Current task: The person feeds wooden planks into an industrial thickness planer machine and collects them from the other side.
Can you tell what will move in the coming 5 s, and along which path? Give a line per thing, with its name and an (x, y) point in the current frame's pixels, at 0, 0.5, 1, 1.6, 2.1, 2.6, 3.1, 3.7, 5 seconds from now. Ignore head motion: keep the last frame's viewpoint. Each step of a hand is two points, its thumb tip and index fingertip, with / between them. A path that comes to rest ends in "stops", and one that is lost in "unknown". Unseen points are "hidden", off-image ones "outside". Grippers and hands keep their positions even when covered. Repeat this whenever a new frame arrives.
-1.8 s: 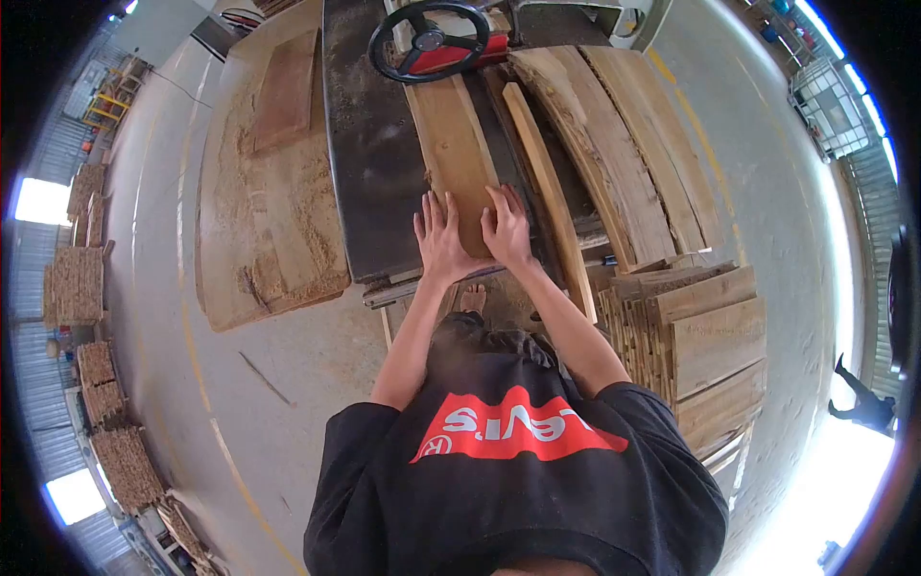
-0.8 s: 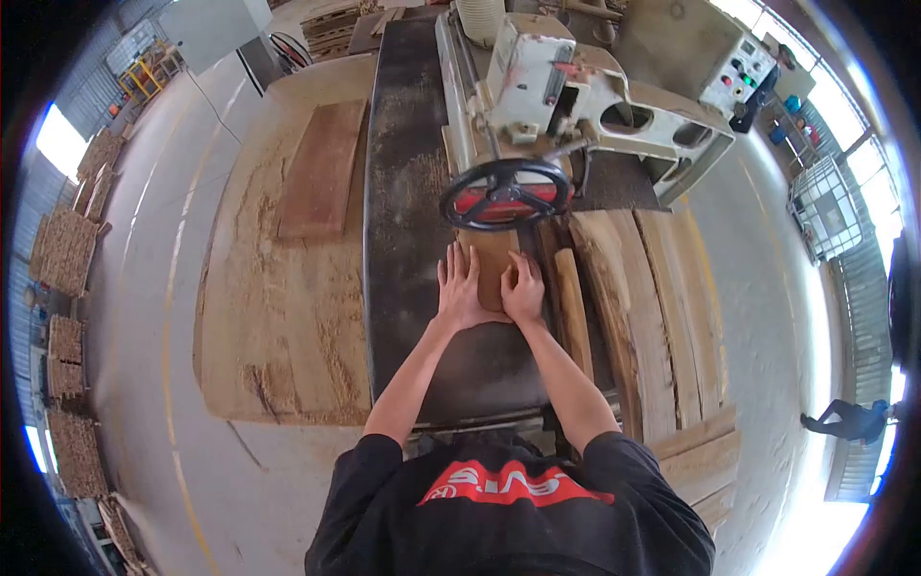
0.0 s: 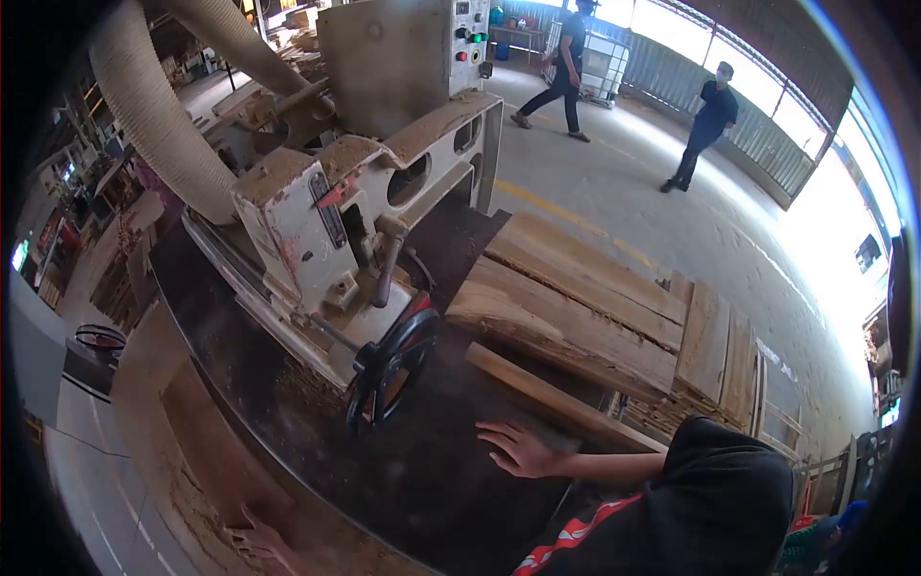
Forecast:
reddish-brown wooden plank: (216, 449) (277, 518) outside outside outside outside outside (559, 546) (508, 450)
left hand: (244, 502)/(222, 525) (310, 565)/outside outside outside outside (568, 567)/(579, 565) (566, 574)/(573, 543) (616, 559)/outside (563, 505)/(507, 509)
right hand: (493, 456)/(482, 436) (491, 453)/(478, 442) (490, 451)/(477, 444) (488, 528)/(469, 512) outside/(548, 555) outside outside (622, 513)/(610, 500) (569, 457)/(569, 475)

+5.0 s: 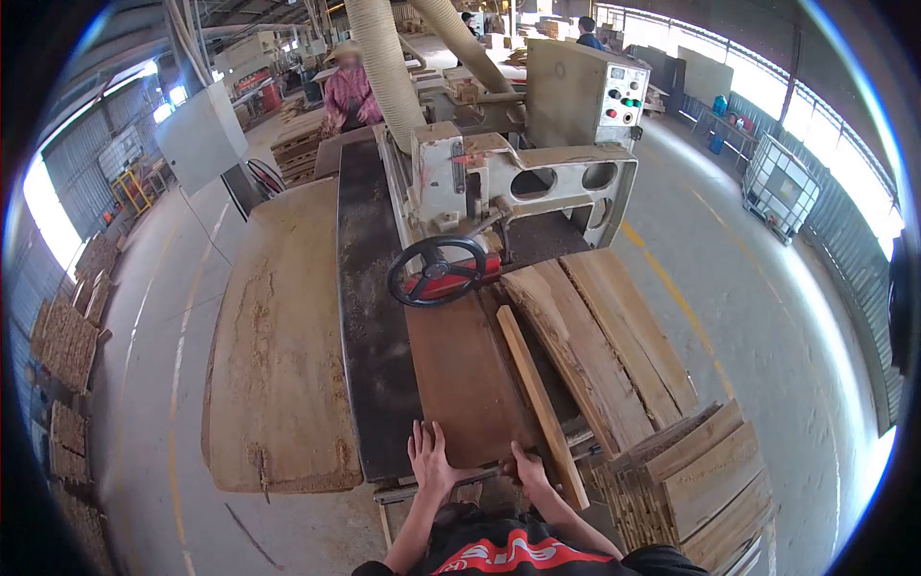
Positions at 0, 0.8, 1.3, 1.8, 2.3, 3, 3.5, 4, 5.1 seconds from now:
light tan wooden plank: hidden hidden (351, 140) (351, 140) (278, 313) (301, 343) (364, 399) (428, 423) (495, 389)
reddish-brown wooden plank: (468, 374) (439, 321) (381, 238) stops
left hand: (475, 467)/(435, 422) (449, 381)/(410, 339) (446, 370)/(404, 334) (441, 363)/(421, 345) (312, 350)/(283, 346) (326, 380)/(320, 379) (423, 465)/(376, 454) (479, 506)/(429, 473) (507, 481)/(491, 436)
right hand: (514, 443)/(504, 460) (486, 359)/(479, 375) (498, 359)/(491, 369) (607, 378)/(627, 366) (586, 385)/(614, 364) (583, 392)/(600, 377) (430, 452)/(429, 443) (475, 492)/(475, 493) (528, 464)/(519, 483)

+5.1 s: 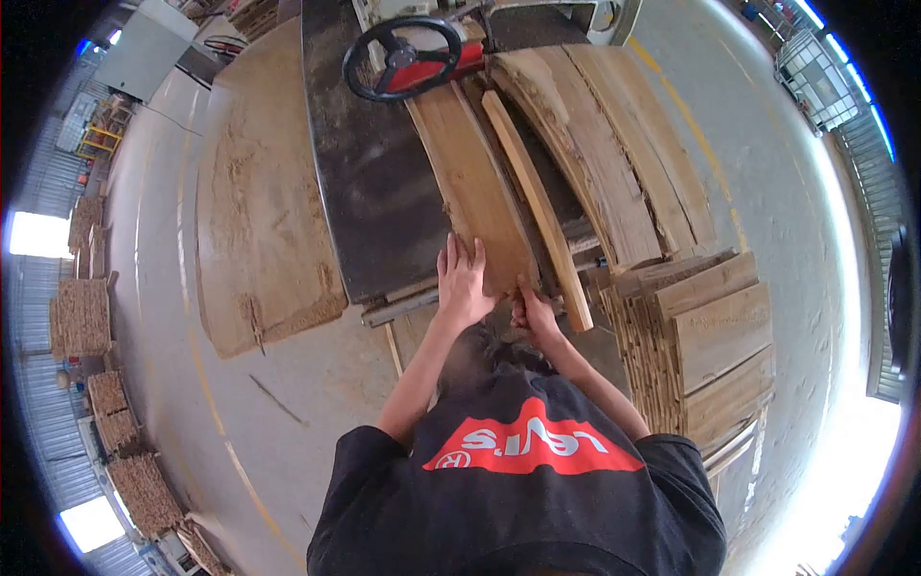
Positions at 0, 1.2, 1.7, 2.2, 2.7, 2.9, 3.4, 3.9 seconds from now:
light tan wooden plank: (472, 180) (436, 113) (424, 104) stops
reddish-brown wooden plank: (331, 46) (331, 46) (331, 46) (257, 105) (261, 125) (266, 155) (291, 256) (329, 299)
left hand: (497, 296)/(476, 240) (443, 169)/(406, 133) (348, 148)/(320, 137) (278, 158)/(238, 154) (276, 182)/(264, 183) (262, 230)/(288, 220) (309, 340)/(357, 279) (348, 372)/(379, 326)
right hand: (520, 276)/(512, 298) (472, 144)/(464, 160) (446, 166)/(444, 172) (450, 165)/(447, 168) (453, 161)/(449, 165) (451, 162)/(448, 167) (460, 193)/(455, 197) (479, 228)/(472, 230)

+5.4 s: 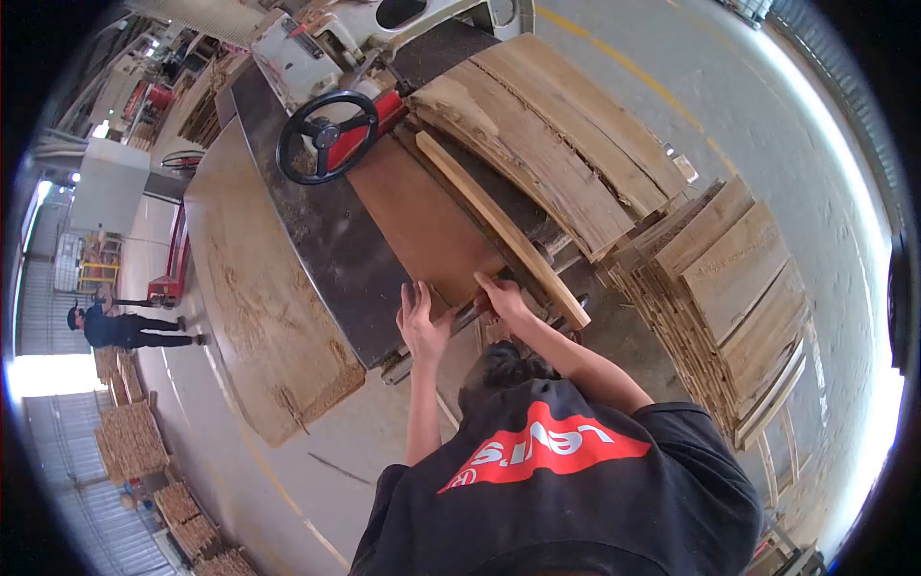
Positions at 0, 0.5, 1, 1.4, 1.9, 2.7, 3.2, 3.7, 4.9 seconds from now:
light tan wooden plank: (290, 184) (290, 184) (290, 184) (290, 184) (290, 184) (290, 184) (290, 184) (290, 184) (267, 173)
reddish-brown wooden plank: (420, 219) (407, 191) (392, 178) (256, 249) stops
wooden plank with rough bark edge: (525, 156) (525, 156) (525, 156) (522, 146) (517, 195) (454, 320) (446, 288) (437, 237) (379, 174)
left hand: (451, 312)/(422, 283) (415, 263)/(387, 237) (390, 221)/(359, 198) (420, 247)/(383, 228) (477, 256)/(486, 247) (454, 280)/(459, 268) (417, 299)/(431, 286) (480, 268)/(435, 252) (313, 191)/(287, 204)
right hand: (477, 273)/(477, 295) (436, 224)/(439, 241) (447, 221)/(446, 231) (574, 232)/(612, 207) (563, 318)/(615, 265) (544, 419)/(518, 408) (549, 388)/(532, 355) (524, 328)/(518, 330) (416, 200)/(422, 220)

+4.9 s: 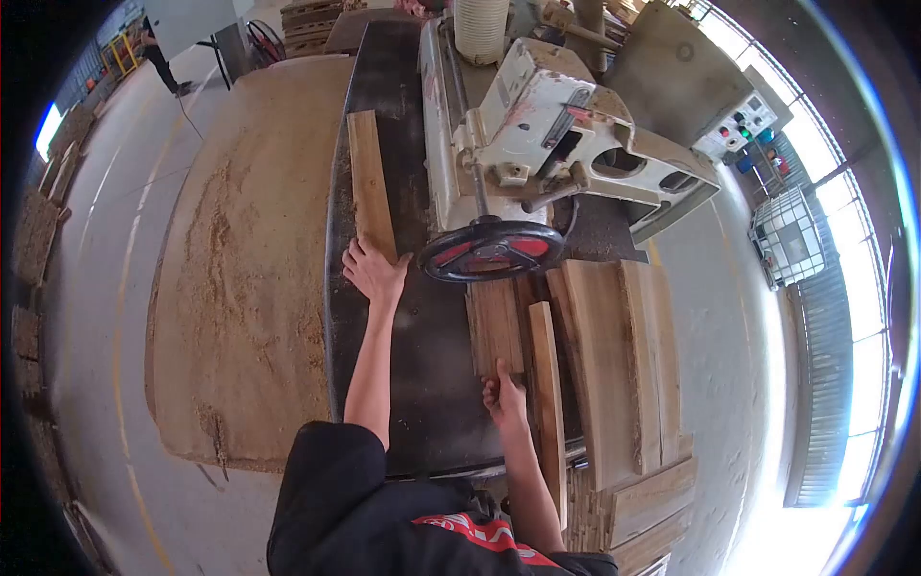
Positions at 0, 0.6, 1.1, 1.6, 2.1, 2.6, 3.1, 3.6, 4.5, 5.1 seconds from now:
light tan wooden plank: (370, 184) (410, 352) (469, 449) (492, 440) (499, 409) (500, 388) (493, 353) (483, 319) hidden hidden
reddish-brown wooden plank: (282, 244) (282, 244) (282, 244) (282, 244) (282, 244) (282, 244) (282, 244) (282, 244) (365, 412) (461, 454)
left hand: (401, 254)/(363, 239) (395, 382)/(436, 377) (449, 469)/(481, 461) (503, 530)/(484, 489) (498, 490)/(490, 448) (492, 470)/(486, 424) (491, 420)/(481, 368) (322, 296)/(285, 273) (336, 433)/(382, 402) (455, 478)/(450, 460)
right hand: (499, 359)/(488, 376) (463, 467)/(480, 435) (502, 530)/(517, 506) (497, 504)/(492, 496) (501, 480)/(492, 486) (498, 459)/(489, 474) (501, 409)/(496, 425) (497, 354)/(489, 377) (465, 489)/(464, 480) (482, 531)/(490, 510)

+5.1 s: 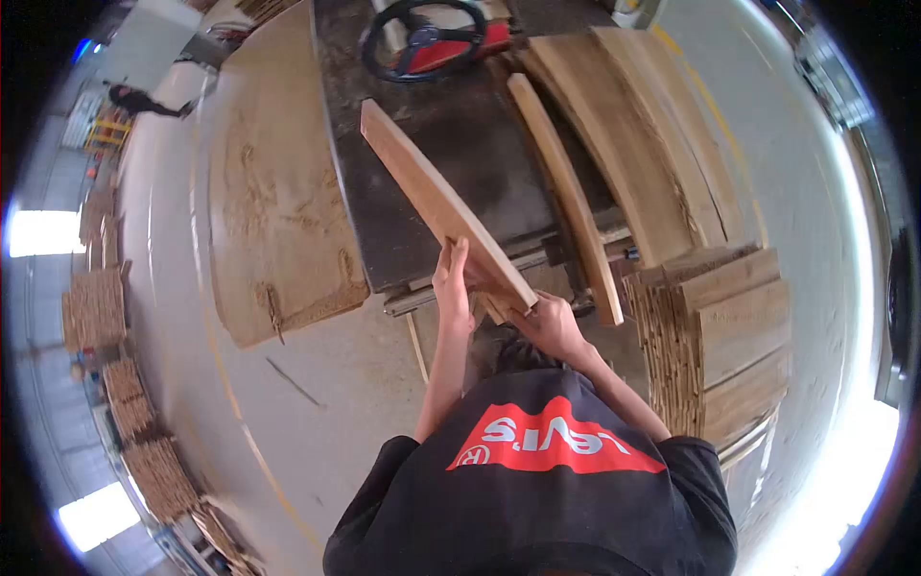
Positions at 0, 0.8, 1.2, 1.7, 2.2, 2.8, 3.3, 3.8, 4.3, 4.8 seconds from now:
reddish-brown wooden plank: (446, 209) (508, 151) (480, 107) (476, 86) (474, 83) hidden hidden hidden hidden hidden
wide cracked wooden plank: (672, 130) (672, 130) (672, 130) (672, 130) (672, 130) (648, 144) (667, 184) (657, 205) (635, 239) (510, 209)
left hand: (451, 241)/(458, 239) (520, 191)/(513, 207) (482, 126)/(481, 142) (444, 122)/(454, 119) (485, 232)/(488, 230) (646, 229)/(612, 185) (665, 286)/(640, 252) (623, 268)/(659, 286) (674, 249)/(717, 264) (517, 231)/(576, 243)
right hand: (511, 322)/(517, 295) (539, 253)/(529, 278) (512, 180)/(503, 203) (496, 137)/(488, 156) (703, 185)/(739, 176) (665, 254)/(674, 255) (689, 290)/(684, 275) (690, 365)/(705, 322) (675, 411)/(693, 372) (620, 394)/(639, 333)

